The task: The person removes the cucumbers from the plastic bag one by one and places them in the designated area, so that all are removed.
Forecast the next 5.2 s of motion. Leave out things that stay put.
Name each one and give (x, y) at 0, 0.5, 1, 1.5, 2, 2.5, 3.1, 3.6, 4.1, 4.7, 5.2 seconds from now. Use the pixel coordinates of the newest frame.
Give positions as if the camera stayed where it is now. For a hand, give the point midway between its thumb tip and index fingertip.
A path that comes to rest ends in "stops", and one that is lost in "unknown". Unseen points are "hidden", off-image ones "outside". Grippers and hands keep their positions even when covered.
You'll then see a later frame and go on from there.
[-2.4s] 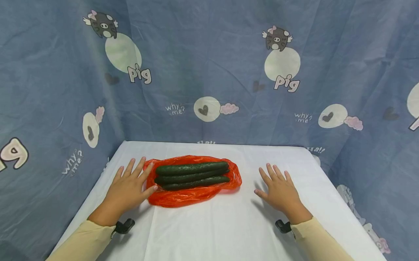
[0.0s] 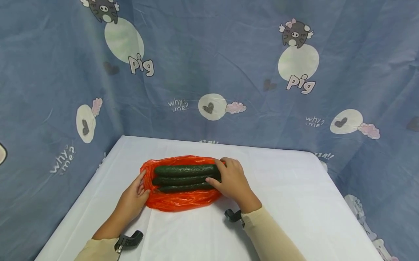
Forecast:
dark green cucumber: (192, 170) (192, 170) (192, 170) (191, 171) (191, 171) (191, 171) (199, 168) (212, 167) (224, 167) (239, 170) (252, 173)
right hand: (204, 169) (193, 167) (180, 169) (180, 173) (181, 175) (183, 175) (190, 170) (202, 170) (214, 170) (229, 172) (240, 174)

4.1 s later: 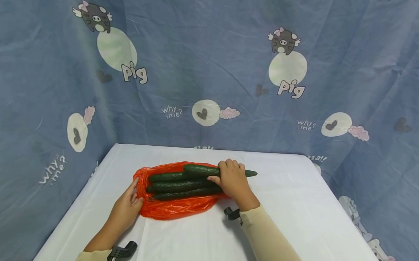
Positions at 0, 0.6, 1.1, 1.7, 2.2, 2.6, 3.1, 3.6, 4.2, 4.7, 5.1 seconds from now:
dark green cucumber: (219, 172) (234, 175) (247, 177) (262, 177) (268, 182) (274, 184) (274, 186) stops
right hand: (208, 175) (224, 177) (235, 179) (249, 179) (255, 182) (259, 183) (259, 185) (261, 186) (261, 187) (260, 188) (258, 182)

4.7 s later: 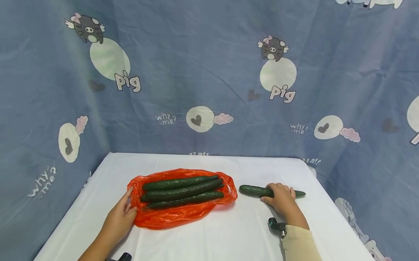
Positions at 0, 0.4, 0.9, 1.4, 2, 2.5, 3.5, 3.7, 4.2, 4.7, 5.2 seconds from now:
right hand: (256, 192) (254, 186) (245, 183) (232, 184) (209, 186) (192, 187) (172, 190) (170, 191) stops

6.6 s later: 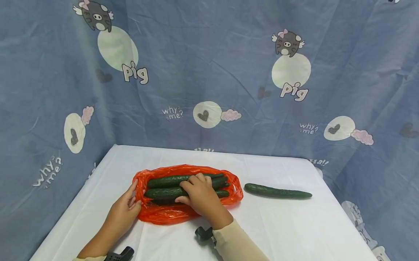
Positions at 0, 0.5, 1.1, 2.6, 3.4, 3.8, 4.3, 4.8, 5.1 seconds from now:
dark green cucumber: (187, 191) (190, 185) (205, 182) (239, 189) (261, 192) (271, 195) (278, 196) stops
right hand: (173, 193) (176, 188) (192, 186) (225, 191) (244, 193) (253, 195) (261, 195) (267, 195) (267, 196)

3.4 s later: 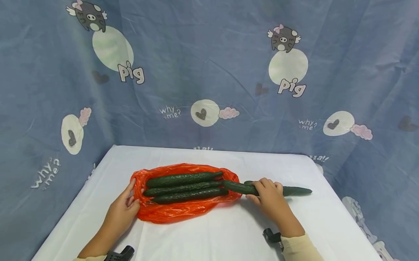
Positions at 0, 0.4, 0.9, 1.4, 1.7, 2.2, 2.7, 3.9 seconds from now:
dark green cucumber: (259, 190) (269, 192) (277, 194) (281, 193) (280, 193) (281, 197) stops
right hand: (243, 191) (252, 192) (259, 192) (266, 192) (266, 193) (265, 195) (263, 194) (257, 184)

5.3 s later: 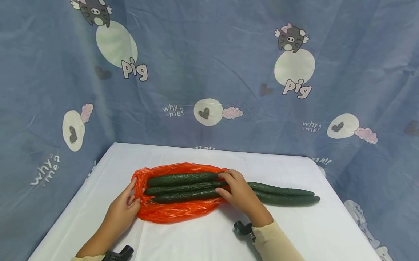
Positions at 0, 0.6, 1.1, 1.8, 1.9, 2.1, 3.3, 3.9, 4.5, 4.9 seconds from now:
right hand: (210, 183) (198, 179) (193, 177) (180, 178) (179, 178) (177, 178) (178, 180) (178, 181) (180, 178) (182, 174)

